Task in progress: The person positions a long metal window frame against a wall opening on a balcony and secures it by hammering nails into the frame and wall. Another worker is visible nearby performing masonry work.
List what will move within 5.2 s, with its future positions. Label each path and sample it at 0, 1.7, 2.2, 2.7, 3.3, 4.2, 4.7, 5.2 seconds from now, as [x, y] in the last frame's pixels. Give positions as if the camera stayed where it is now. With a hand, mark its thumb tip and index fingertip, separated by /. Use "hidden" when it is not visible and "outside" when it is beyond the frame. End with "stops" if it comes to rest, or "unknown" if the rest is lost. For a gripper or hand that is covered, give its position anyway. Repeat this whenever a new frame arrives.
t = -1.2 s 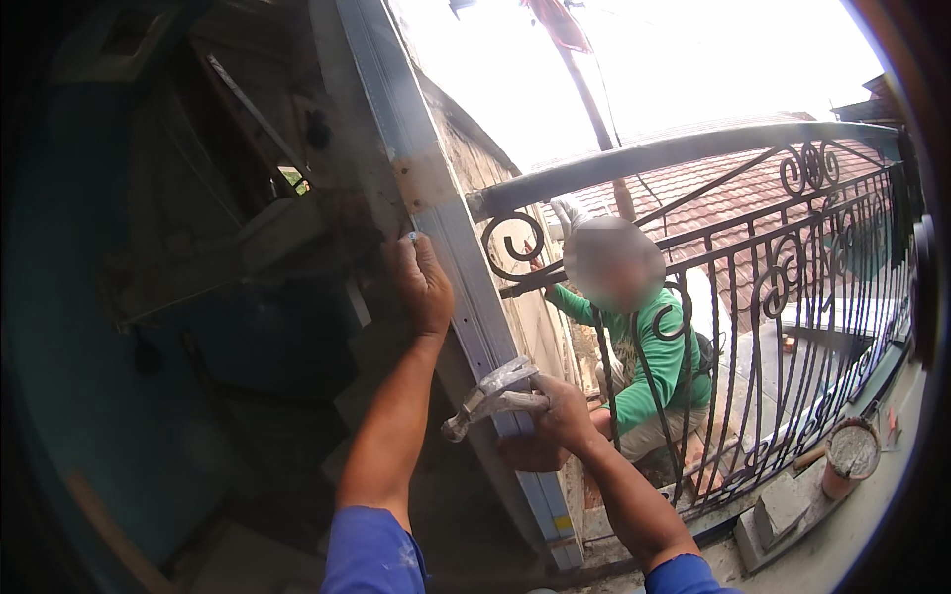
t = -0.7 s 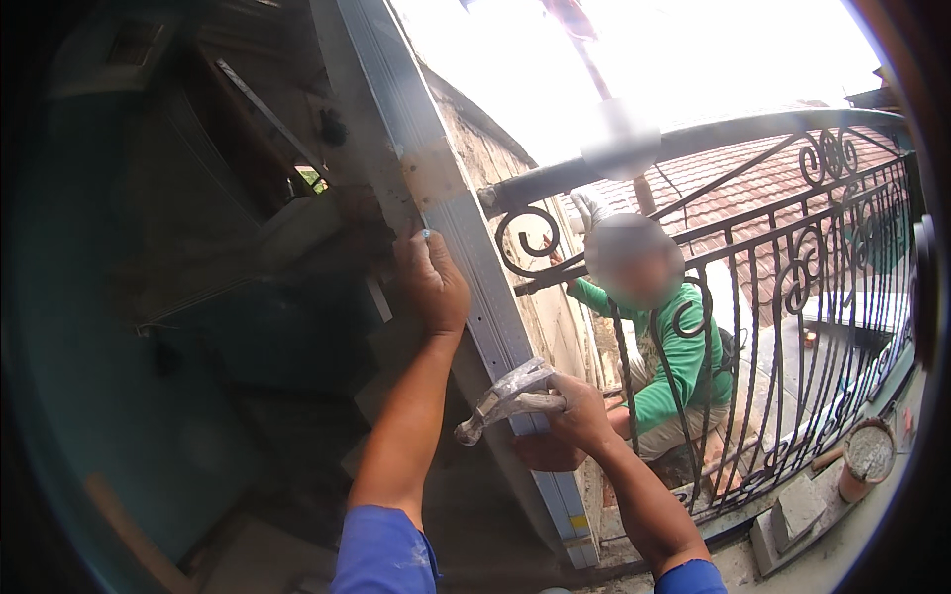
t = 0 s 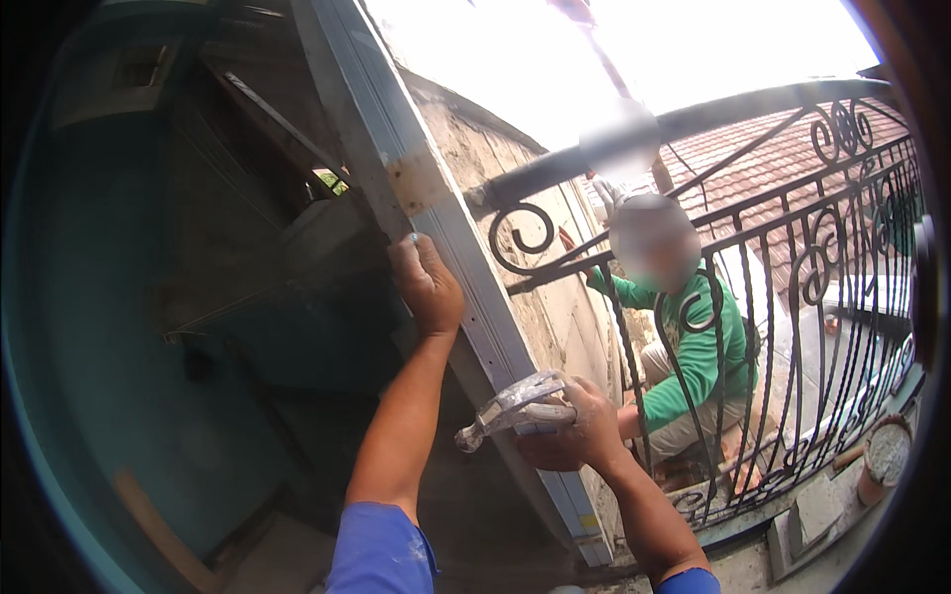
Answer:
steel claw hammer: [520, 408] [629, 583] [587, 575] [579, 568] [582, 564] stops
steel nail: [415, 238] hidden hidden hidden [390, 235] [383, 234] [407, 235] [363, 208]
right hand: [566, 408]/[560, 376] outside [589, 592]/outside [577, 575]/outside [580, 572]/[567, 591] [575, 573]/[564, 592] [575, 565]/[564, 581] [585, 561]/[577, 585]

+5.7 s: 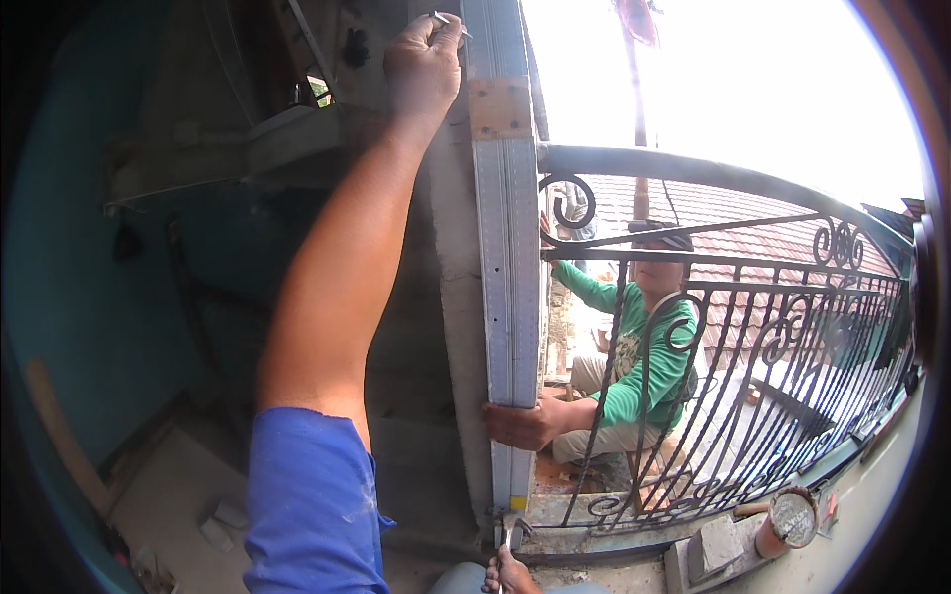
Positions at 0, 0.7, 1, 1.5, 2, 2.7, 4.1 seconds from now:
steel claw hammer: [508, 538] [513, 543] [580, 500] [703, 284] [712, 210] [749, 216] outside
steel nail: [450, 24] [450, 7] [450, 8] [470, 11] [473, 17] [476, 19] hidden
long metal frame bar: [504, 156] [504, 156] [504, 156] [504, 156] [504, 156] [504, 156] [458, 67]
left hand: [456, 22]/[458, 28] [461, 11]/[456, 12] [463, 12]/[457, 14] [481, 15]/[475, 15] [479, 17]/[475, 16] [483, 20]/[476, 17] [484, 94]/[483, 96]
right hand: [505, 543]/[496, 564] [504, 556]/[503, 564] [579, 538]/[569, 545] [689, 372]/[683, 337] [703, 290]/[688, 261] [734, 313]/[719, 276] outside/[663, 9]

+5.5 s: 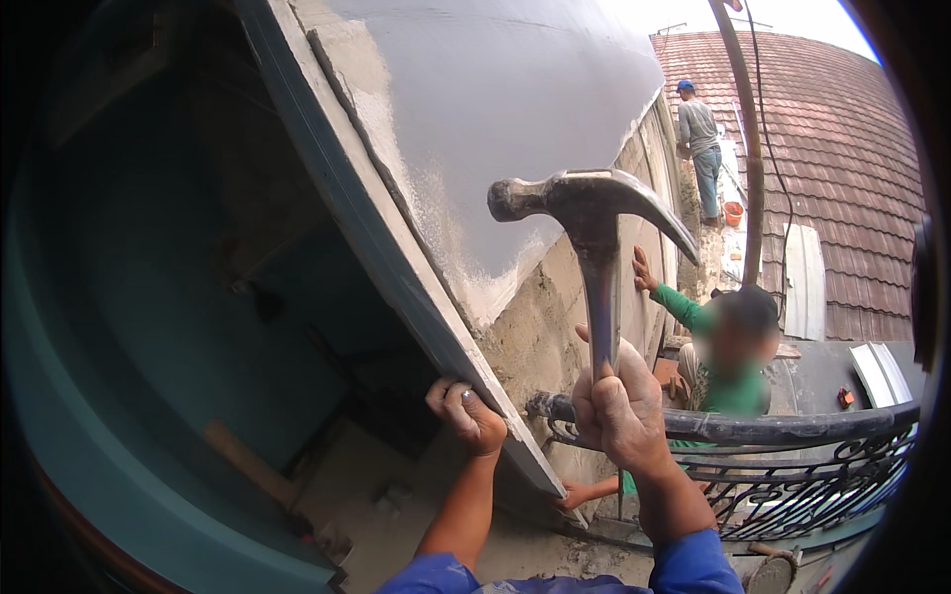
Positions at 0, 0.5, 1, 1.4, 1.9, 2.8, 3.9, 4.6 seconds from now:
steel claw hammer: [599, 275] [526, 291] [407, 27] [512, 127] [564, 388] [549, 406] [540, 531] [524, 488]
steel nail: [467, 394] [465, 396] [470, 394] [473, 392] [483, 385] [416, 364] [445, 367] [476, 370]
long metal frame bar: [449, 349] [448, 341] [445, 336] [449, 342] [460, 338] [484, 382] [440, 355] [423, 326]
left hand: [467, 392]/[468, 384] [468, 391]/[466, 385] [468, 392]/[467, 385] [472, 390]/[472, 382] [480, 392]/[479, 377] [427, 372]/[428, 363] [453, 355]/[454, 346] [482, 357]/[467, 351]
right hand: [607, 380]/[584, 328] [537, 380]/[533, 338] [410, 85]/[406, 112] [502, 252]/[496, 228] [493, 417]/[501, 400] [498, 407]/[503, 399] [482, 541]/[514, 521] [495, 497]/[508, 495]

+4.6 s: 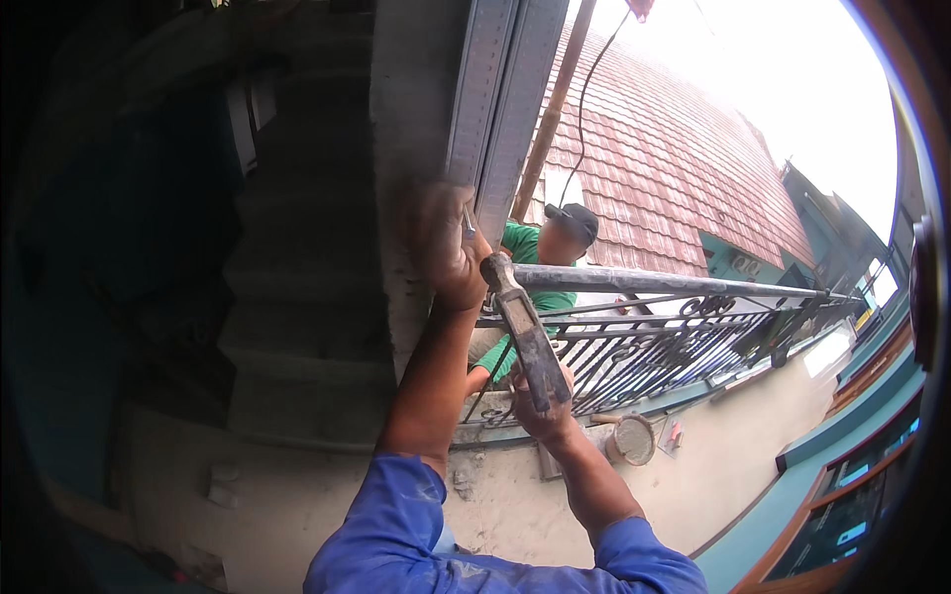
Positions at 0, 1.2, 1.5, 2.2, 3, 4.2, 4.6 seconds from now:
steel claw hammer: [532, 349] [568, 305] [589, 312] [653, 347] [707, 466] [593, 267] [673, 368]
steel nail: [470, 220] [475, 192] [481, 190] [478, 202] [487, 186] [477, 184] [462, 180]
left hand: [470, 206]/[468, 194] [473, 184]/[473, 176] [470, 188]/[475, 172] [472, 190]/[476, 172] [480, 181]/[480, 163] [482, 179]/[480, 163] [478, 180]/[400, 167]
right hand: [497, 377]/[511, 367] [526, 352]/[523, 341] [553, 354]/[541, 348] [595, 399]/[574, 371] [620, 461]/[593, 402] [588, 330]/[575, 339] [598, 396]/[590, 360]

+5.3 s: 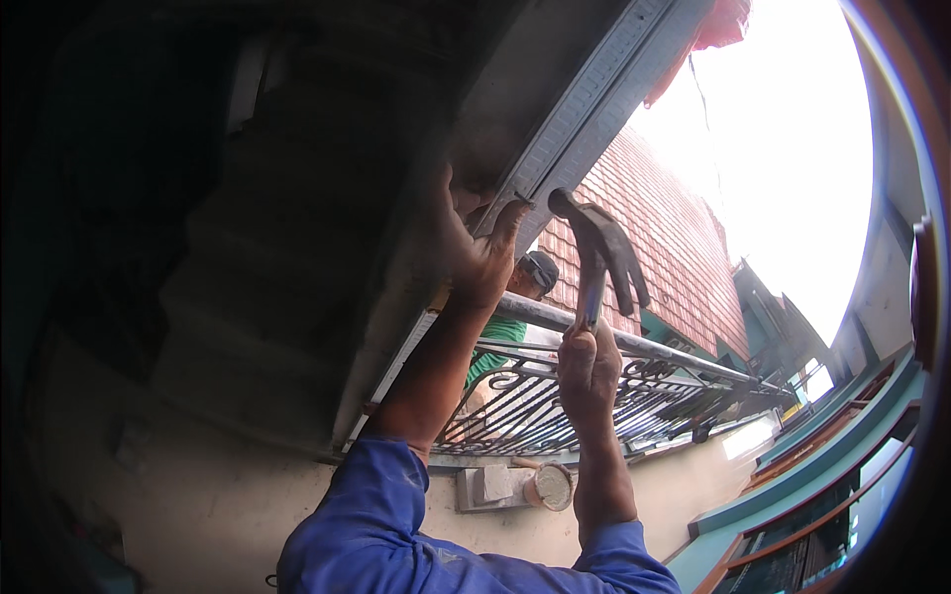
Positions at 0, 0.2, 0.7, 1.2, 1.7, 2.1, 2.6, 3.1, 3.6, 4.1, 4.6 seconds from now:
steel claw hammer: [591, 270] [697, 461] [566, 276] [593, 266] [650, 319] [632, 337] [580, 425] [526, 451] [511, 435] [633, 345] [673, 358]
left hand: [519, 209]/[444, 167] [517, 208]/[441, 168] [514, 206]/[442, 168] [516, 209]/[441, 168] [509, 205]/[439, 170] [507, 208]/[451, 172] [477, 213]/[474, 180] [465, 223]/[454, 173] [457, 225]/[440, 174] [479, 227]/[467, 186] [487, 226]/[473, 184]
right hand: [584, 330]/[570, 343] [621, 441]/[602, 391] [554, 325]/[558, 335] [582, 324]/[573, 343] [605, 365]/[593, 353] [609, 386]/[575, 387] [573, 466]/[540, 467] [522, 483]/[511, 480] [499, 462]/[497, 448] [604, 400]/[571, 380] [620, 402]/[605, 377]

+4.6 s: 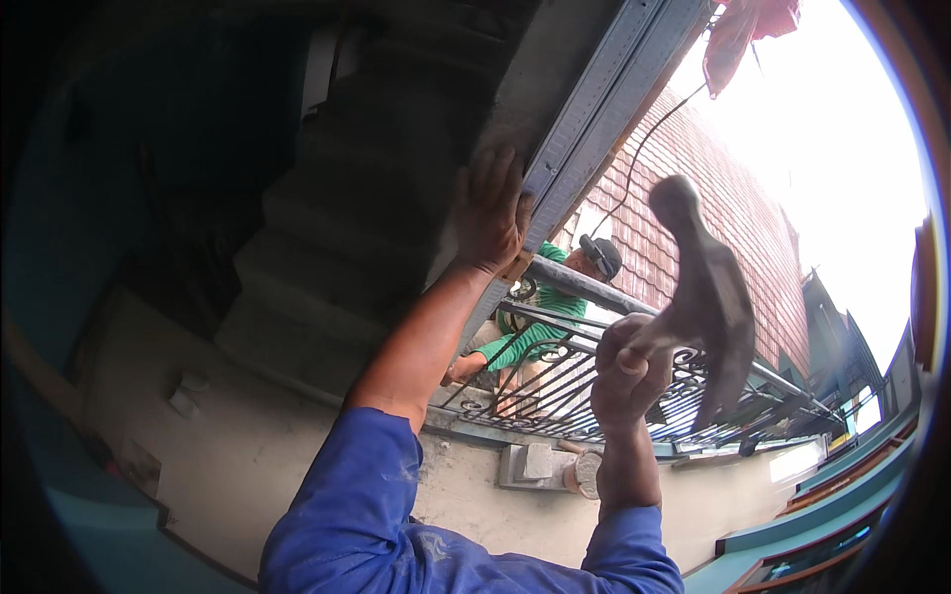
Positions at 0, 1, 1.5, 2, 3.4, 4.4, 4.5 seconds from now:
steel claw hammer: [681, 319] [677, 348] [585, 226] [592, 219] [492, 472] [501, 473] [507, 476]
left hand: [531, 197]/[517, 160] [530, 197]/[518, 159] [529, 195]/[518, 157] [530, 194]/[519, 155] [523, 230]/[491, 180] [539, 230]/[496, 188] [538, 260]/[476, 200]
right hand: [623, 353]/[618, 334] [598, 313]/[609, 299] [586, 269]/[600, 280] [591, 265]/[605, 280] [501, 481]/[503, 487] [512, 481]/[517, 488] [514, 486]/[522, 493]

